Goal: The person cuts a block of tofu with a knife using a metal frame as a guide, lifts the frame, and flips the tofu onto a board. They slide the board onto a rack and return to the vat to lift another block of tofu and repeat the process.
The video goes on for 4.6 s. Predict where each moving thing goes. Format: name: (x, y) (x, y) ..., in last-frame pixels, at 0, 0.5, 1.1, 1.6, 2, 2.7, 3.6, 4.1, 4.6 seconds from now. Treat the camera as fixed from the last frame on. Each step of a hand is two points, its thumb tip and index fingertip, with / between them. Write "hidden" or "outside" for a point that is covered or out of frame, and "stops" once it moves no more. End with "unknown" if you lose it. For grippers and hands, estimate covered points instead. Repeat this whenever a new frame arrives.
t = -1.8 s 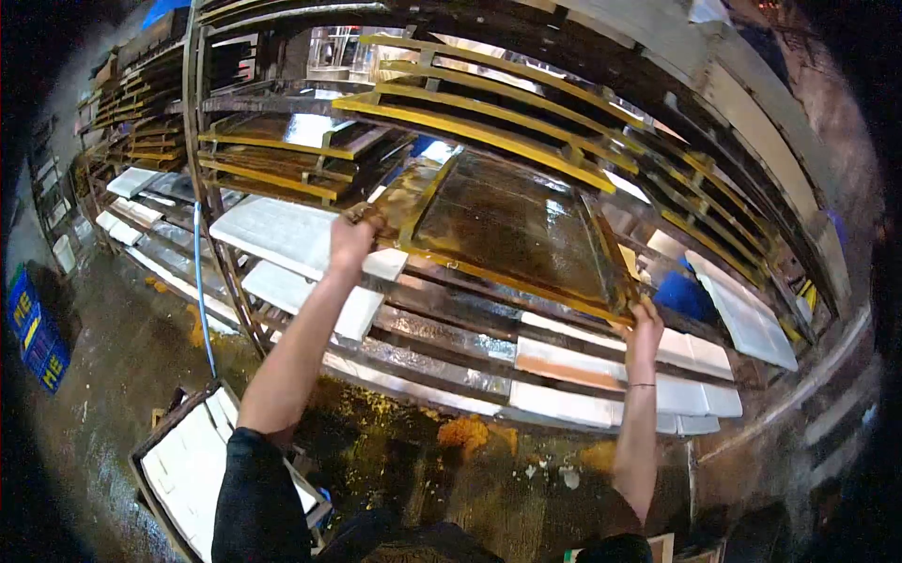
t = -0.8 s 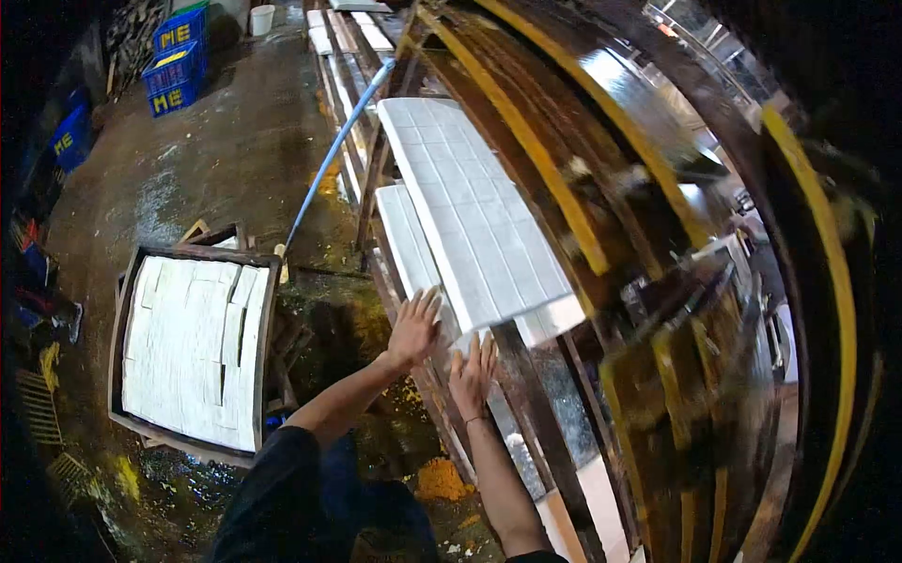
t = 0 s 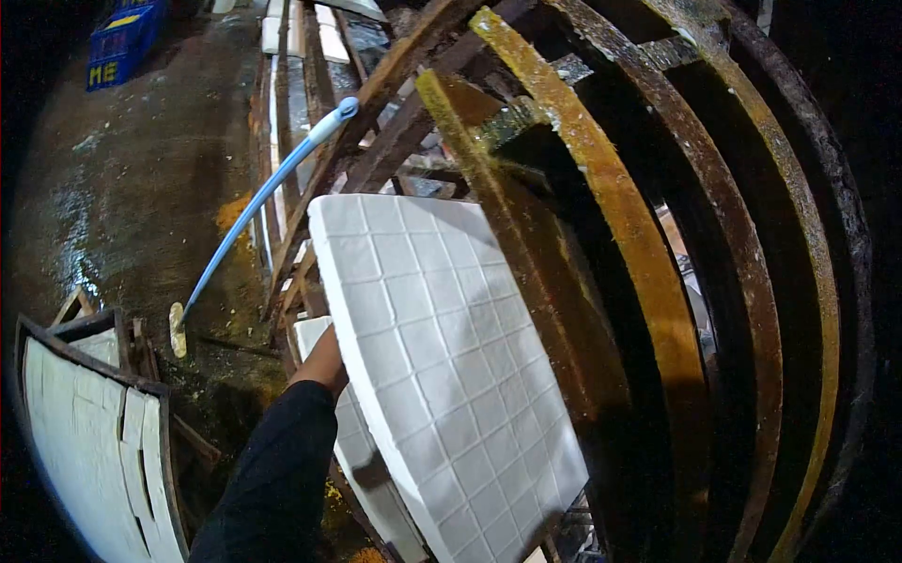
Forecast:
white tofu slab: (364, 450) (355, 494) outside hidden hidden hidden hidden hidden hidden
left hand: (401, 305)/(391, 285) (356, 372)/(352, 357) unknown
right hand: (463, 513)/(461, 502) (472, 530)/(463, 517) outside unknown

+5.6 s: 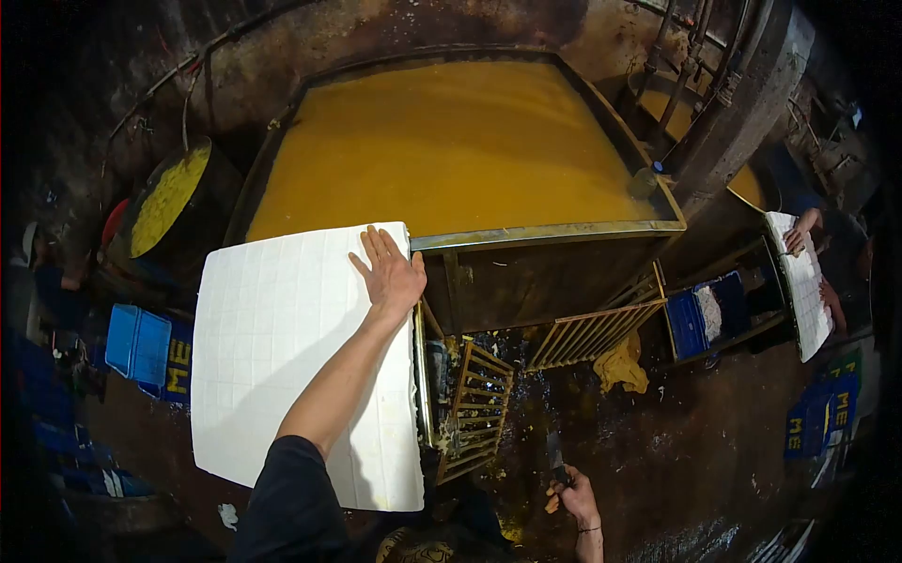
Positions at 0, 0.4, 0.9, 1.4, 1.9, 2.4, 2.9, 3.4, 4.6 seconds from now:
knife: (557, 462) (575, 449) (315, 459) (213, 487) (232, 485) (341, 507) (436, 504) (370, 536) (413, 239)
left hand: (416, 252)/(378, 229) (414, 234)/(379, 216) (258, 468)/(228, 459) (216, 470)/(203, 464) (204, 470)/(205, 467) (281, 495)/(281, 491) (372, 508)/(374, 497) (323, 450)/(328, 448) (411, 223)/(412, 201)
right hand: (559, 482)/(554, 469) (578, 473)/(577, 459) (337, 484)/(332, 466) (223, 494)/(220, 488) (241, 491)/(238, 486) (353, 514)/(351, 513) (451, 510)/(443, 504) (392, 557)/(389, 547) (413, 261)/(424, 248)

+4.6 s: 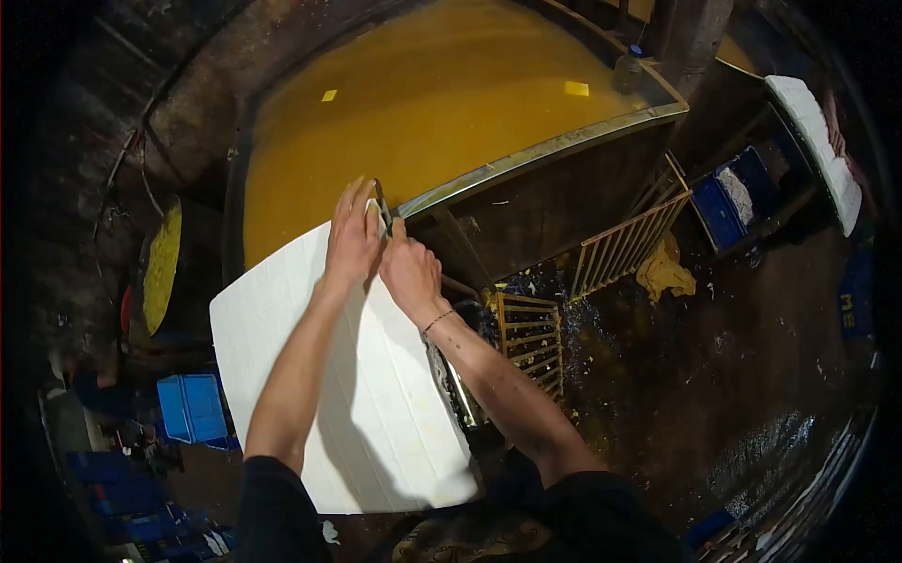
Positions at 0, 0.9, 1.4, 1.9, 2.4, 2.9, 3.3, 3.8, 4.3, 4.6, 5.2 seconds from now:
knife: (386, 218) (464, 424) (504, 466) outside (349, 544) (208, 401) (205, 343) (220, 368) (252, 448) (271, 501) outside
strip of tofu trimmings: (374, 208) (438, 364) (475, 443) (311, 558) hidden hidden hidden hidden hidden hidden hidden
strip of tofu trimmings: hidden hidden hidden hidden hidden hidden hidden hidden (235, 399) (254, 462) (374, 490)
left hand: (375, 203)/(369, 179) (449, 359)/(440, 351) (498, 455)/(483, 441) (300, 550)/(313, 539) (359, 474)/(361, 460) (221, 379)/(225, 362) (244, 323)/(242, 301) (218, 327)/(224, 315) (230, 394)/(235, 391) (252, 460)/(254, 454) (356, 485)/(380, 486)
right hand: (393, 241)/(401, 222) (471, 453)/(481, 417) (520, 490)/(517, 471) outside outside/(358, 552) (213, 412)/(216, 406) (207, 352)/(210, 348) (222, 377)/(223, 373) (255, 461)/(251, 449) (274, 511)/(269, 502) outside

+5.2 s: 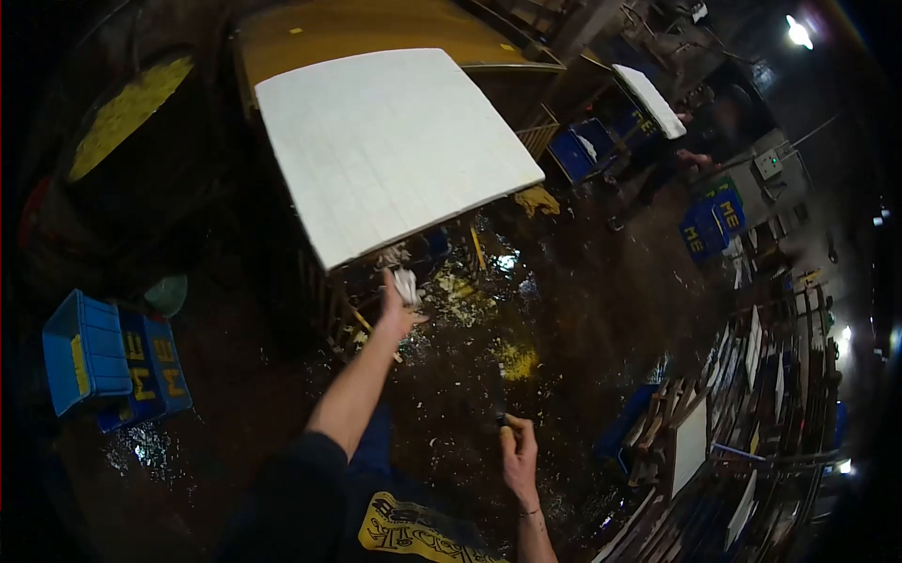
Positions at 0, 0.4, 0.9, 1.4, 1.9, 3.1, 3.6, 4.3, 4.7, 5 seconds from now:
knife: (502, 408) (535, 350) (484, 302) (552, 183) (613, 151) (569, 188) (570, 188) (573, 183) (576, 181) (605, 248)
yellow slatted metal frame: (345, 317) (363, 340) (342, 325) (430, 287) (463, 152) (429, 181) (421, 183) (400, 193) (402, 194) (409, 184)
left hand: (392, 274)/(405, 289) (373, 322)/(346, 325) (378, 313)/(352, 314) (418, 402)/(360, 403) (364, 283)/(359, 291) (352, 265)/(335, 256) (381, 368)/(362, 381) (394, 366)/(382, 371) (405, 367)/(387, 371) (516, 315)/(478, 297)
right hand: (503, 424)/(502, 413) (531, 368)/(531, 364) (492, 322)/(486, 314) (528, 211)/(526, 213) (600, 147)/(594, 151) (565, 212)/(557, 198) (562, 216)/(554, 206) (558, 214)/(551, 206) (561, 206)/(556, 200) (606, 257)/(591, 235)

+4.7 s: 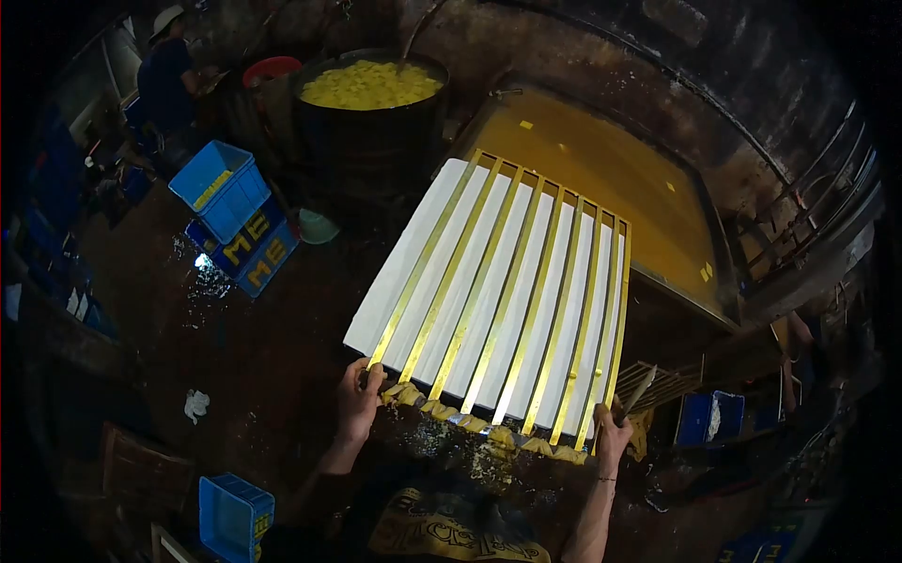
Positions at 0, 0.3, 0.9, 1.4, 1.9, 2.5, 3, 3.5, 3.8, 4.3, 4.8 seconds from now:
knife: (636, 396) (579, 442) (644, 293) (626, 231) (641, 374) (604, 257) (592, 191) (556, 388) (562, 179) (519, 373) (529, 206)
left hand: (379, 364)/(373, 360) (454, 399)/(439, 354) (546, 334)/(546, 292) (533, 328)/(540, 285) (531, 327)/(536, 283) unknown
right hand: (606, 405)/(608, 399) (574, 450)/(577, 420) (649, 287)/(647, 290) (624, 226)/(627, 225) (640, 365)/(640, 362) (605, 254)/(604, 254) (588, 186)/(591, 186) (549, 385)/(552, 385) (557, 174)/(561, 172) (516, 373)/(517, 369) (526, 205)/(533, 204)

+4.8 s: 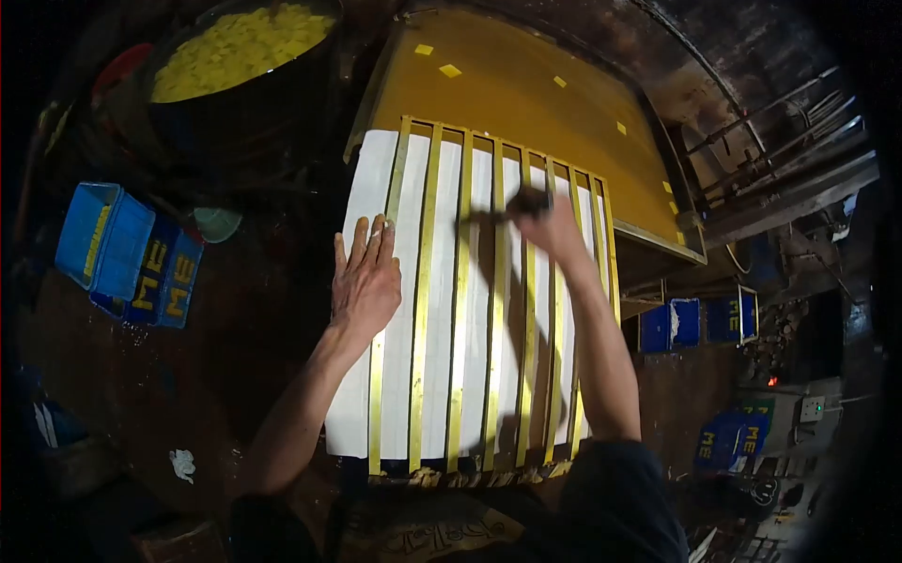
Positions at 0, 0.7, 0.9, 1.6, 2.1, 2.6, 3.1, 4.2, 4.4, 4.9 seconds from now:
knife: (510, 210) (470, 138) (469, 351) (444, 144) (406, 162) (370, 286) (393, 491) (665, 495) (347, 499) (375, 430)
yellow slatted metal frame: (498, 296) (498, 296) (498, 296) (498, 296) (498, 296) (498, 296) (498, 296) (377, 399) (273, 423) (339, 380)
left hand: (392, 259)/(384, 222) (390, 260)/(381, 223) (391, 260)/(385, 222) (391, 261)/(383, 223) (389, 262)/(382, 223) (389, 327)/(340, 266) (350, 511)/(288, 440) (291, 508)/(275, 495) (314, 526)/(307, 516) outside
right hand: (507, 210)/(515, 205) (464, 138)/(468, 130) (461, 356)/(473, 352) (431, 158)/(437, 149) (392, 155)/(404, 156) (367, 283)/(376, 279) (379, 484)/(389, 485) (625, 520)/(624, 497) (343, 511)/(347, 495) (352, 415)/(363, 410)

